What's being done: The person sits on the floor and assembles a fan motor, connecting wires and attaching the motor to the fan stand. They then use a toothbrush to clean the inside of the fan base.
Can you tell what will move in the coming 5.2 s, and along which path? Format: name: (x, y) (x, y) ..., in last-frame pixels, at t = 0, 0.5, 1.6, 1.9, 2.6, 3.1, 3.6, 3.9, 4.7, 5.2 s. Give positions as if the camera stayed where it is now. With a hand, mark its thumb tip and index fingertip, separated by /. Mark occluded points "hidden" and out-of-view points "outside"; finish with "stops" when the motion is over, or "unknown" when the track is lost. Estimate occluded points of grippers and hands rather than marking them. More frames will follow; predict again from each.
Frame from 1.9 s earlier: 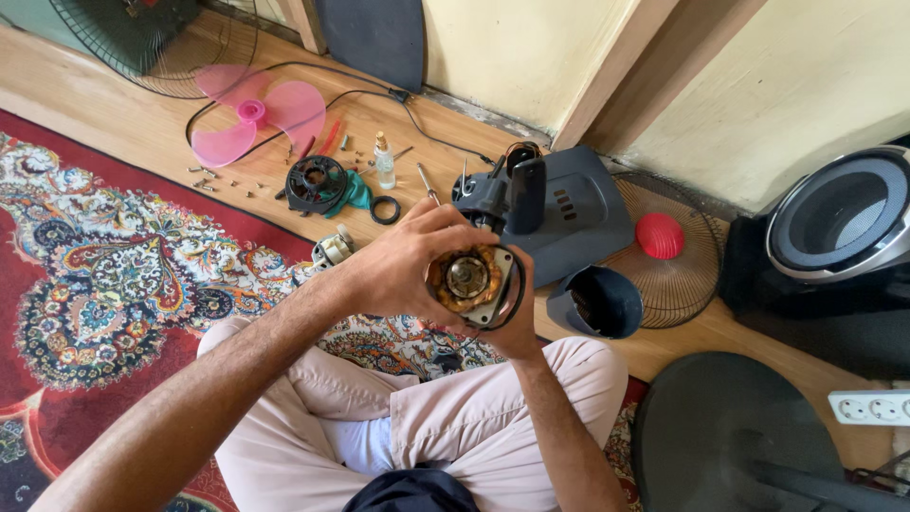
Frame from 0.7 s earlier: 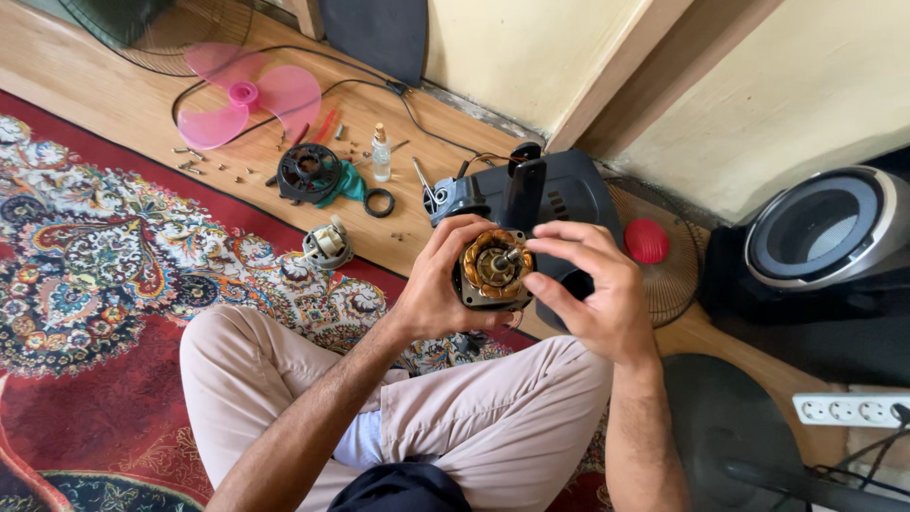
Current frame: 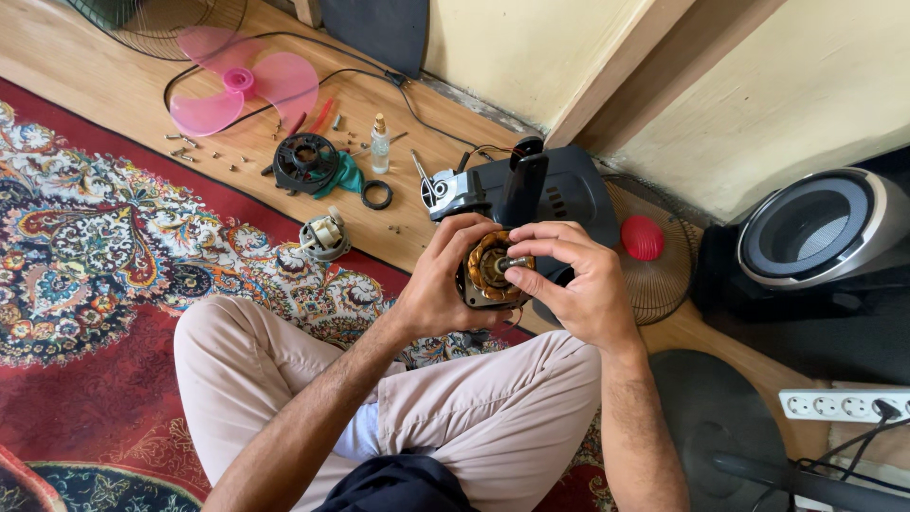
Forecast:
fan motor with copper windings: (495, 267) (491, 267) (484, 284) (480, 282) (455, 298) (444, 297) (445, 290) (425, 287) (363, 239) (363, 227)
black plastic neck bracket: (452, 192) (452, 192) (452, 192) (452, 192) (452, 192) (429, 211) (420, 205) (427, 216) (434, 220) (441, 239)
left hand: (502, 314)/(496, 225) (502, 317)/(491, 228) (493, 330)/(483, 240) (483, 325)/(475, 239) (446, 325)/(465, 263) (436, 327)/(455, 262) (435, 329)/(456, 256) (423, 332)/(426, 246) (318, 271)/(387, 199) (314, 237)/(390, 190)
right hand: (510, 276)/(516, 253) (496, 279)/(511, 253) (506, 315)/(512, 255) (473, 332)/(496, 235) (492, 292)/(492, 219) (437, 212)/(433, 206) (436, 198)/(428, 209) (452, 201)/(445, 229) (441, 234)/(432, 196) (447, 242)/(445, 211)

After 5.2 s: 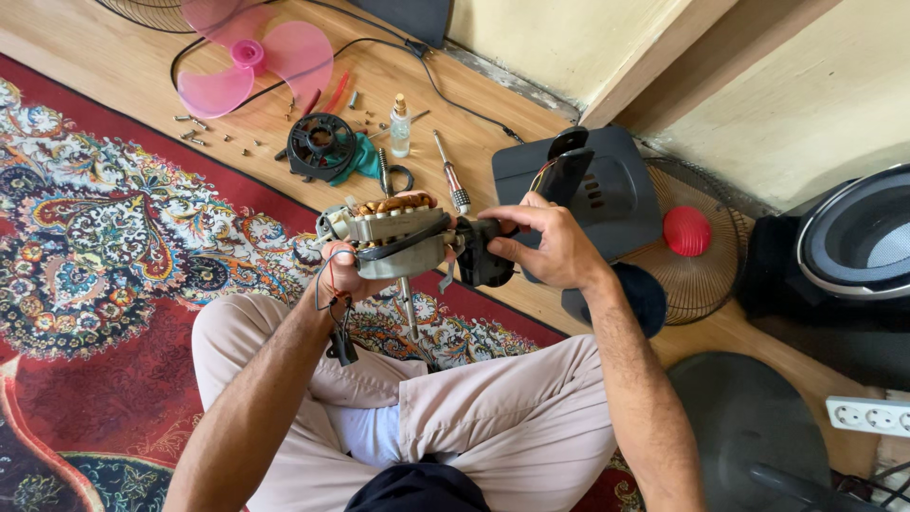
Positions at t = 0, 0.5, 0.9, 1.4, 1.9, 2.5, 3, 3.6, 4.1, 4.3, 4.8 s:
fan motor with copper windings: (398, 239) (393, 225) (410, 232) (414, 236) (419, 251) (406, 264) (397, 260) (399, 264) (393, 264) (394, 260) (392, 246)
left hand: (348, 255)/(425, 193) (331, 238)/(431, 193) (366, 251)/(446, 200) (365, 258)/(453, 203) (369, 279)/(452, 210) (342, 281)/(437, 213) (352, 266)/(432, 213) (340, 260)/(427, 213) (319, 250)/(415, 210) (317, 245)/(416, 209) (331, 229)/(429, 208)
right hand: (487, 251)/(484, 215) (490, 242)/(496, 214) (505, 225)/(494, 213) (522, 225)/(506, 219) (516, 266)/(502, 223) (503, 264)/(498, 229) (505, 268)/(502, 234) (506, 256)/(503, 235) (502, 270)/(504, 244) (499, 263)/(504, 238) (510, 257)/(539, 231)

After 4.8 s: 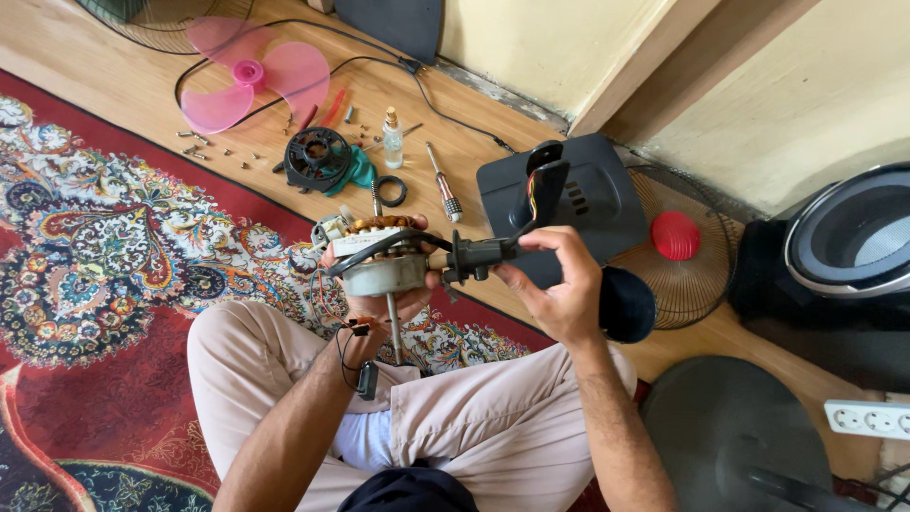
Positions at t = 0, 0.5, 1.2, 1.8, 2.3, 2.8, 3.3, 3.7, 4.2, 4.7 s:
fan motor with copper windings: (382, 257) (377, 253) (385, 258) (412, 270) (429, 255) (438, 245) (445, 216) (449, 205) (423, 200) (409, 196)
black plastic neck bracket: (475, 259) (475, 254) (477, 258) (486, 263) (495, 267) (500, 266) (510, 274) (527, 259) (496, 250) (475, 240)
left hand: (322, 243)/(419, 220) (345, 231)/(414, 225) (331, 243)/(423, 219) (369, 232)/(440, 230) (397, 198)/(462, 227) (413, 181)/(462, 209) (405, 156)/(445, 196) (398, 154)/(473, 214) (393, 143)/(439, 189) (399, 201)/(408, 172)
right hand: (497, 267)/(525, 240) (502, 260)/(525, 236) (501, 262)/(516, 245) (487, 280)/(484, 248) (491, 286)/(495, 252) (490, 285)/(490, 257) (542, 262)/(514, 255) (557, 235)/(524, 247) (508, 241)/(500, 244) (480, 247)/(478, 233)

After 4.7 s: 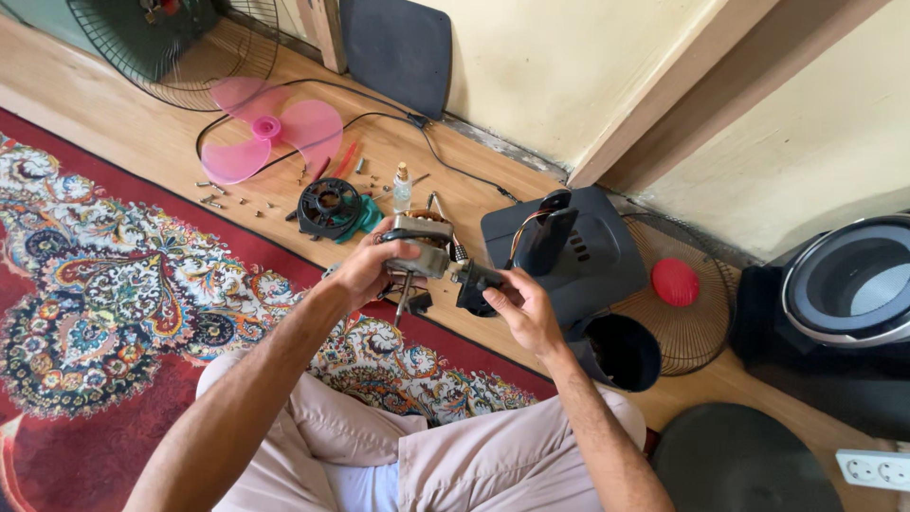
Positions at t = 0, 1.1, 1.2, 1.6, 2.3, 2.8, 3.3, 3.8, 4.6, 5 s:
fan motor with copper windings: (418, 246) (420, 268) (421, 263) (432, 258) (416, 279) (415, 284) (419, 286) (423, 294) stops
black plastic neck bracket: (481, 287) hidden hidden (448, 296) hidden hidden hidden hidden hidden hidden
left hand: (409, 251)/(418, 223) (417, 319)/(402, 213) (421, 318)/(403, 209) (421, 315)/(408, 210) (405, 335)/(395, 227) (412, 332)/(399, 238) (416, 336)/(402, 241) (422, 343)/(405, 248) stops
right hand: (486, 294)/(484, 280) (420, 311)/(420, 237) (421, 296)/(428, 227) (431, 286)/(438, 217) (425, 321)/(421, 235) (425, 328)/(427, 239) (427, 336)/(422, 245) (428, 343)/(422, 250) (425, 351)/(417, 252) (427, 351)/(422, 250)

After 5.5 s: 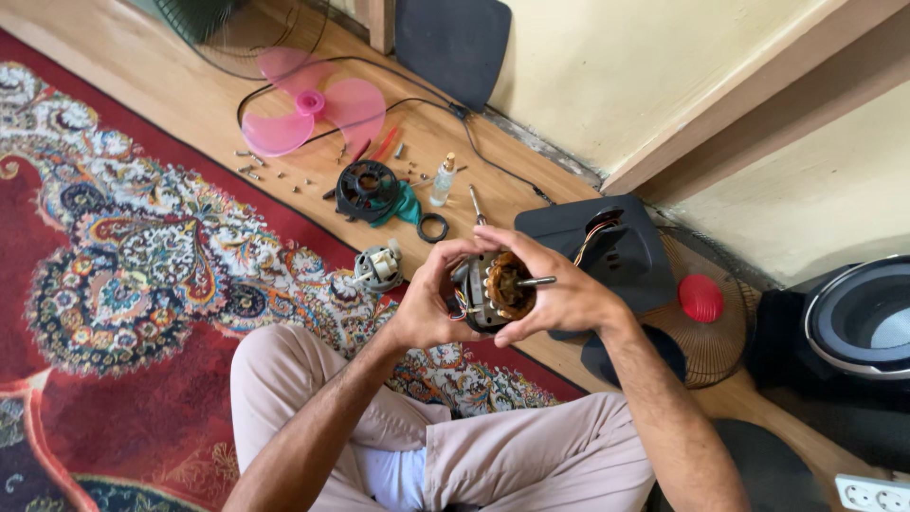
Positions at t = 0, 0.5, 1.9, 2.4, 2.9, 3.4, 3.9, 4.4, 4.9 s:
fan motor with copper windings: (493, 289) (515, 186) (532, 119) (512, 135) (497, 140) (483, 144) (500, 145) (503, 123) (504, 123)
black plastic neck bracket: hidden (530, 237) (546, 168) (553, 165) (560, 162) (544, 171) (538, 170) (532, 169) (525, 168)
left hand: (486, 335)/(479, 247) (489, 221)/(486, 152) (484, 145)/(511, 113) (471, 149)/(485, 140) (448, 153)/(462, 152) (473, 178)/(487, 122) (484, 181)/(513, 128) (487, 154)/(515, 104) (485, 155)/(520, 93)
right hand: (500, 349)/(479, 230) (507, 210)/(516, 154) (514, 115)/(548, 107) (493, 135)/(531, 123) (480, 148)/(513, 128) (476, 161)/(502, 129) (486, 153)/(515, 138) (489, 127)/(533, 94) (588, 154)/(596, 110)

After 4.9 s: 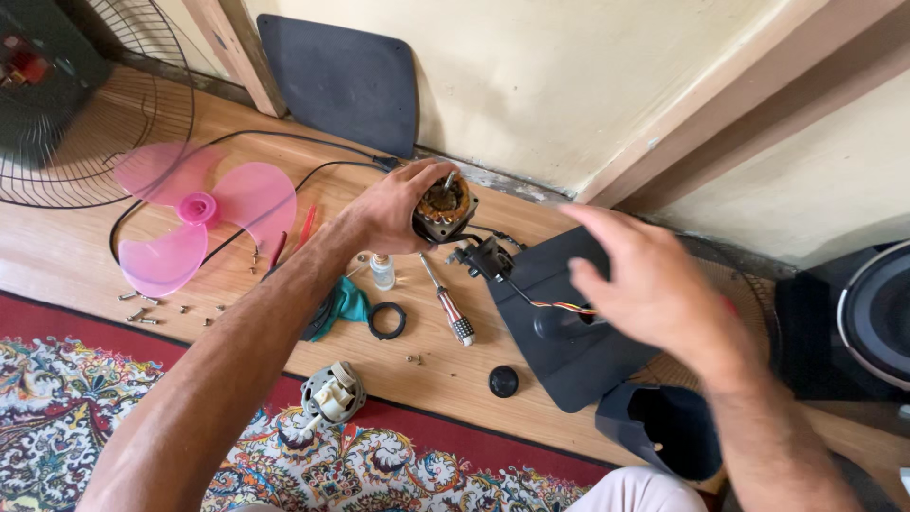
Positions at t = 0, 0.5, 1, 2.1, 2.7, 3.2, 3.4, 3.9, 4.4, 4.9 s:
fan motor with copper windings: (444, 208) (454, 211) (459, 169) (477, 190) (469, 196) (471, 203) (471, 206) (479, 195) stops
black plastic neck bracket: (485, 257) (500, 259) (521, 191) (523, 200) (511, 176) (512, 179) (511, 179) (517, 178) (518, 175) (511, 181)
dark gray fan stand with base: (576, 316) (588, 320) (628, 310) (601, 338) (594, 339) (588, 338) (589, 337) (587, 335) (582, 331) (563, 329)
left hand: (431, 252)/(454, 165) (442, 255)/(458, 168) (470, 209)/(440, 127) (489, 216)/(463, 159) (494, 206)/(444, 189) (496, 204)/(449, 209) (493, 201)/(453, 216) (503, 197)/(453, 198) (493, 217)/(459, 185) (482, 226)/(457, 189)
right hand: (570, 264)/(566, 200) (571, 348)/(574, 296) (577, 256)/(608, 209) (551, 247)/(573, 225) (544, 248)/(571, 236) (543, 251)/(575, 252) (542, 254)/(568, 250) (537, 252)/(557, 249) (535, 250)/(562, 247) (521, 228)/(533, 213)

